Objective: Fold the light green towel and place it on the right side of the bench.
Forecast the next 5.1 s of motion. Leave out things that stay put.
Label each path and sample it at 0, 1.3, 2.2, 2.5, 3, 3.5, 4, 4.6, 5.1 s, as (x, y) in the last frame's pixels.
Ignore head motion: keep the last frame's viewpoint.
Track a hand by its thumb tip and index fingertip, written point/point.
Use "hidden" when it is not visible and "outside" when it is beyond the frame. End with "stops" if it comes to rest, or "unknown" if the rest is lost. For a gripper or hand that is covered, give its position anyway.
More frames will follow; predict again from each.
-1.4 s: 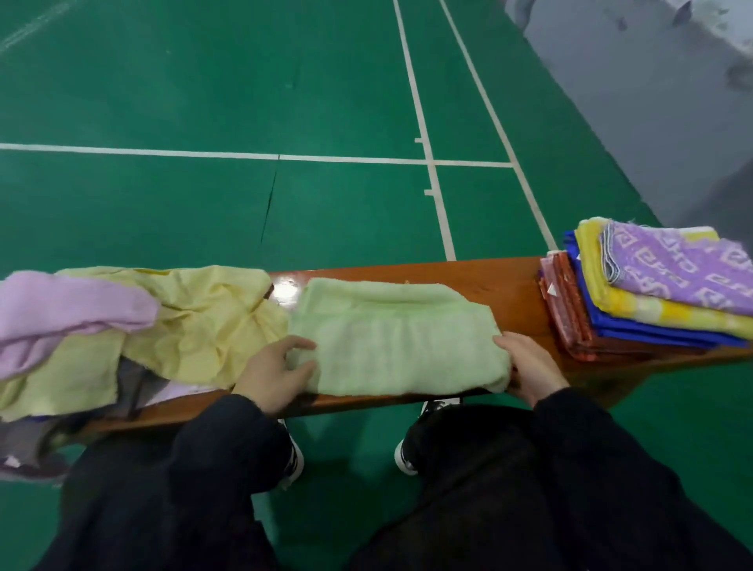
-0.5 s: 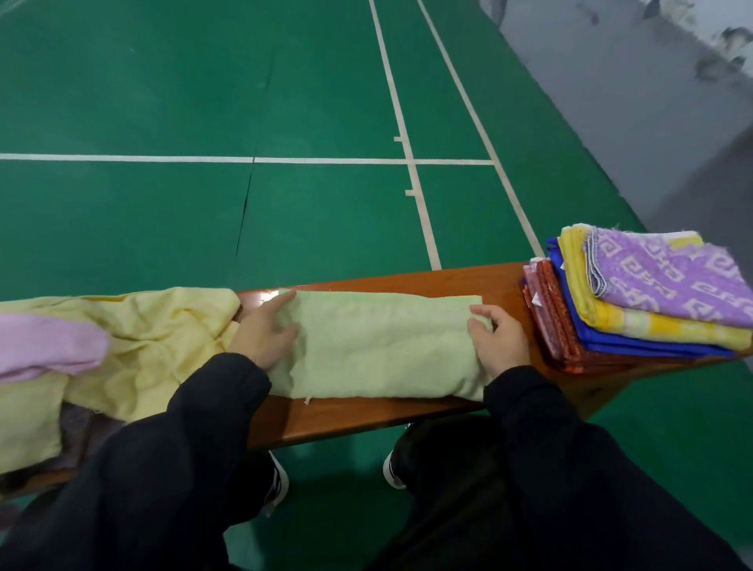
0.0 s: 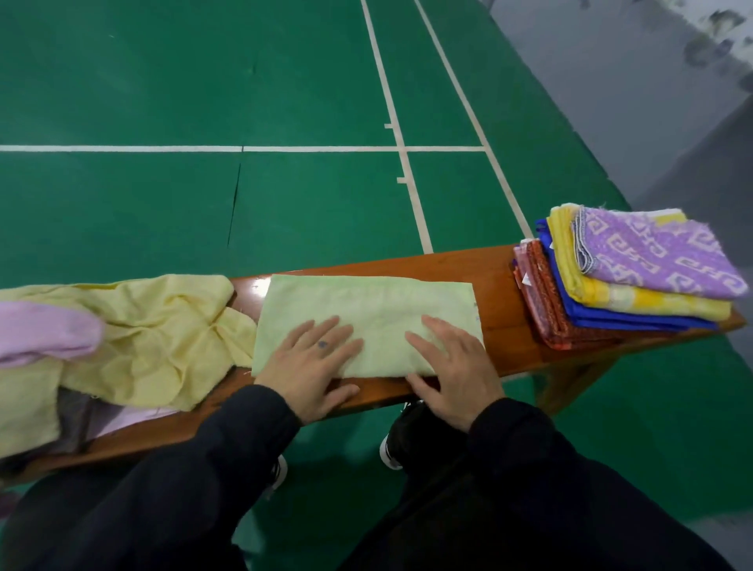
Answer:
light green towel: (368, 326) (369, 329) (358, 331) (358, 335) (364, 350) (366, 329) (365, 330) (363, 331) (381, 348)
left hand: (356, 384)/(355, 339) (315, 419)/(294, 360) (346, 428)/(344, 411) (322, 438)/(330, 404) (326, 409)/(336, 385) (325, 280)/(318, 275) (319, 285)/(317, 260) (335, 328)/(312, 319) (341, 331)/(311, 308)
right hand: (411, 375)/(414, 334) (327, 337)/(351, 300) (349, 443)/(341, 371) (385, 412)/(361, 389) (419, 368)/(404, 365) (405, 280)/(409, 297) (400, 281)/(411, 256) (386, 316)/(404, 312) (409, 317)/(423, 282)

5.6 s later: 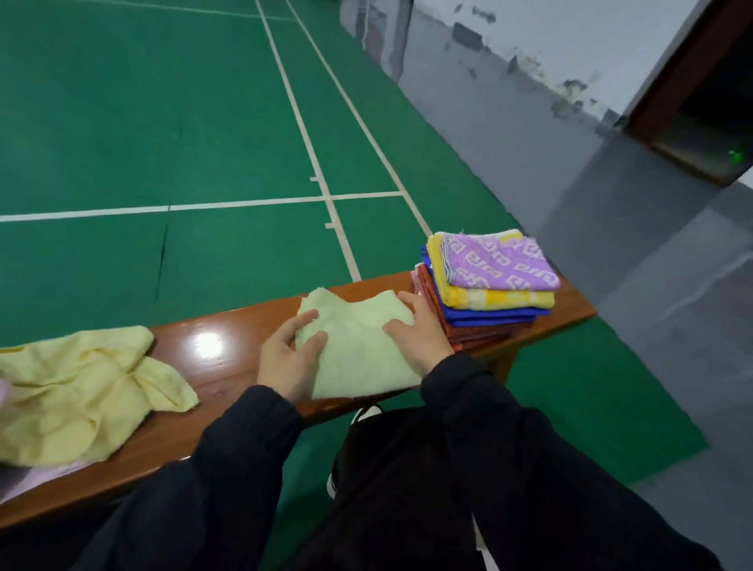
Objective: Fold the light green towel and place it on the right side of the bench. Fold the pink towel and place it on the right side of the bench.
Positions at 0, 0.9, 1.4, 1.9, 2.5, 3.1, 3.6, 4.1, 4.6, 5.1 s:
light green towel: (356, 344) (379, 319) (379, 323) (379, 323) (392, 315) (378, 322) stops
pink towel: (4, 398) (4, 398) (4, 398) (4, 398) (4, 398) (4, 398) (4, 398) outside outside (142, 337)
stack of folded multicolored towels: (486, 285) (486, 285) (485, 281) (500, 269) (486, 272) stops
left hand: (322, 333)/(319, 315) (390, 375)/(386, 339) (458, 313)/(454, 294) (479, 304)/(475, 288) (416, 346)/(402, 316) (381, 346)/(366, 319) (137, 410)/(123, 387) outside outside (173, 329)/(134, 304)
right hand: (386, 323)/(396, 292) (408, 349)/(400, 337) (462, 342)/(473, 336) (483, 332)/(492, 324) (437, 352)/(435, 342) (402, 340)/(398, 333) (205, 375)/(197, 379) (127, 422)/(113, 432) outside/(32, 284) (178, 293)/(164, 317)

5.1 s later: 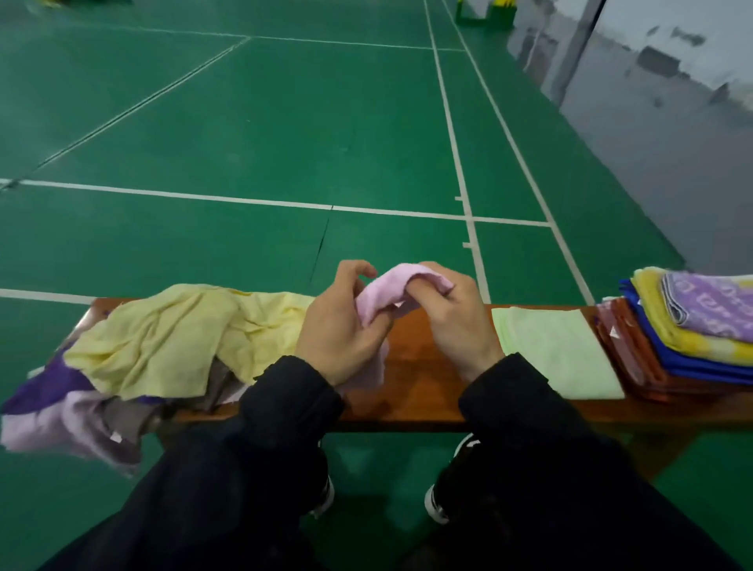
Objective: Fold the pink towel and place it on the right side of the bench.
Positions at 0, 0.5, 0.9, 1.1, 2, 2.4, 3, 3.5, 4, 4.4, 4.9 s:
pink towel: (388, 306) (394, 314) (430, 298) (452, 253) (429, 377) (429, 374) (425, 369) (419, 363) (450, 363) (455, 374) (462, 361)
left hand: (395, 306)/(371, 279) (355, 278)/(365, 283) (335, 267)/(346, 278) (346, 240)/(355, 250) (363, 348)/(362, 365) (362, 341)/(358, 352) (410, 407)/(399, 382) (370, 430)/(381, 396) (438, 430)/(435, 425) (415, 421)/(423, 414) (437, 340)/(424, 357)
right hand: (410, 277)/(395, 294) (430, 258)/(416, 279) (506, 228)/(485, 237) (542, 224)/(520, 225) (499, 357)/(498, 372) (491, 354)/(498, 366) (471, 365)/(479, 334) (429, 376)/(416, 359) (433, 452)/(428, 393) (462, 413)/(455, 405) (490, 351)/(494, 369)

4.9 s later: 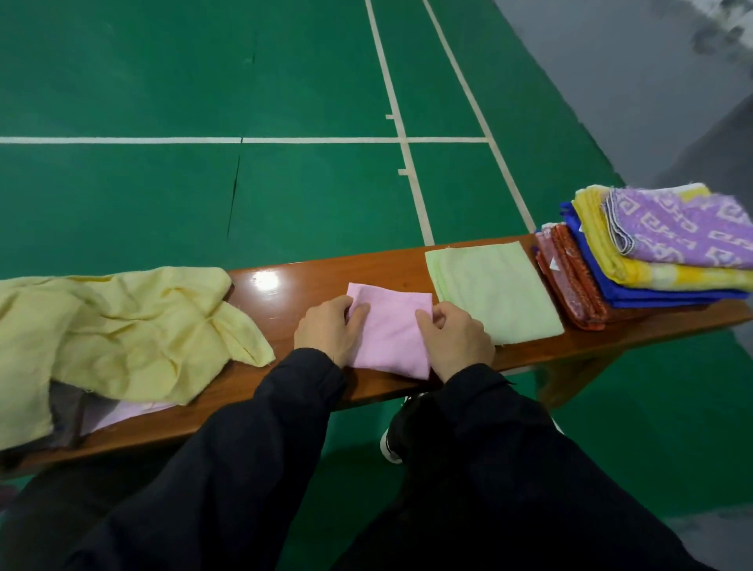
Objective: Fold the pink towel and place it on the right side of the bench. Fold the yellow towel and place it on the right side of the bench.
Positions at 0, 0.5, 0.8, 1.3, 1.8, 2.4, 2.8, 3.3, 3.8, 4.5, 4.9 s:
pink towel: (389, 330) (388, 325) (392, 325) (500, 276) (504, 283) (495, 297) stops
pale yellow towel: (118, 341) (118, 341) (118, 341) (118, 341) (118, 341) (45, 363) outside (222, 366) (272, 344) (307, 313) (287, 350)
left hand: (362, 302)/(349, 326) (370, 304)/(335, 296) (366, 308)/(358, 313) (475, 284)/(454, 251) (453, 307)/(450, 295) (207, 383)/(193, 362) (228, 366)/(235, 358) (279, 373)/(266, 335) (245, 304)/(276, 298) (279, 283)/(326, 253) (256, 288)/(306, 256)
right hand: (424, 307)/(431, 325) (418, 318)/(437, 316) (418, 324)/(423, 334) (531, 278)/(550, 255) (471, 306)/(467, 302) (271, 354)/(266, 355) (251, 399)/(251, 334) (297, 291)/(272, 272) (335, 300)/(344, 293) (337, 289)/(288, 307) (331, 284)/(284, 301)

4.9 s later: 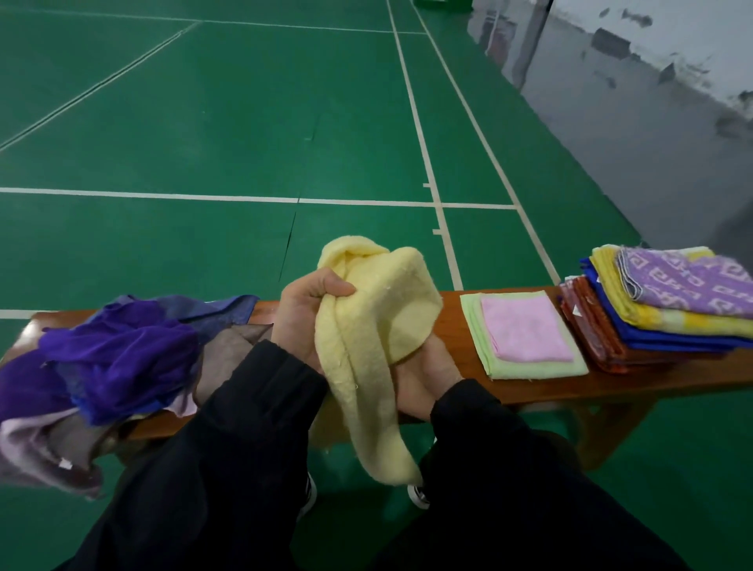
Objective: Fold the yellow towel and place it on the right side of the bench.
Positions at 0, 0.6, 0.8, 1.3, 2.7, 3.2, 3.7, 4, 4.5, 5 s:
pale yellow towel: (371, 336) (343, 333) (345, 332) (349, 344) (376, 378) (378, 310) (369, 295) (368, 338) stops
left hand: (354, 291)/(386, 274) (344, 306)/(379, 307) (337, 302)/(372, 288) (325, 314)/(345, 287) (311, 406)/(322, 402) (232, 290)/(242, 275) (247, 166)/(239, 126) (311, 292)/(284, 269) (342, 404)/(332, 383) (319, 368)/(317, 366)
right hand: (395, 300)/(355, 314) (420, 301)/(361, 326) (373, 307)/(356, 339) (400, 279)/(381, 283) (460, 401)/(448, 395) (550, 264)/(540, 266) (527, 124)/(519, 118) (431, 278)/(450, 251) (429, 375)/(422, 358) (412, 398)/(417, 354)

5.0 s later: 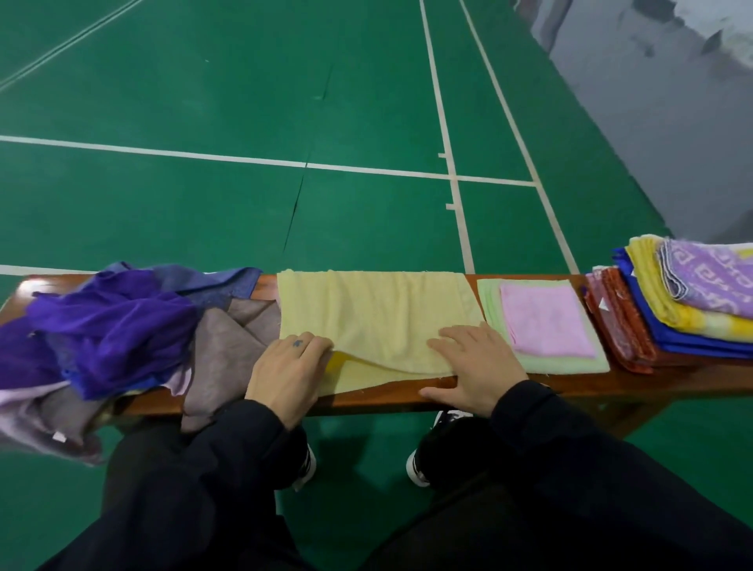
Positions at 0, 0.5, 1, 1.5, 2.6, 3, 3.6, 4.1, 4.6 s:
pale yellow towel: (379, 327) (376, 330) (391, 326) (386, 330) (395, 350) (394, 323) (386, 315) (392, 308) (382, 335)
left hand: (325, 352)/(323, 350) (320, 331)/(319, 325) (334, 376)/(342, 371) (322, 406)/(320, 389) (297, 404)/(312, 395) (303, 281)/(302, 279) (306, 272)/(302, 267) (321, 363)/(305, 318) (286, 378)/(304, 325)
right hand: (421, 389)/(429, 341) (460, 327)/(438, 299) (516, 359)/(485, 331) (491, 384)/(468, 352) (513, 396)/(510, 399) (477, 280)/(477, 278) (456, 264)/(458, 265) (341, 338)/(338, 299) (357, 400)/(339, 353)

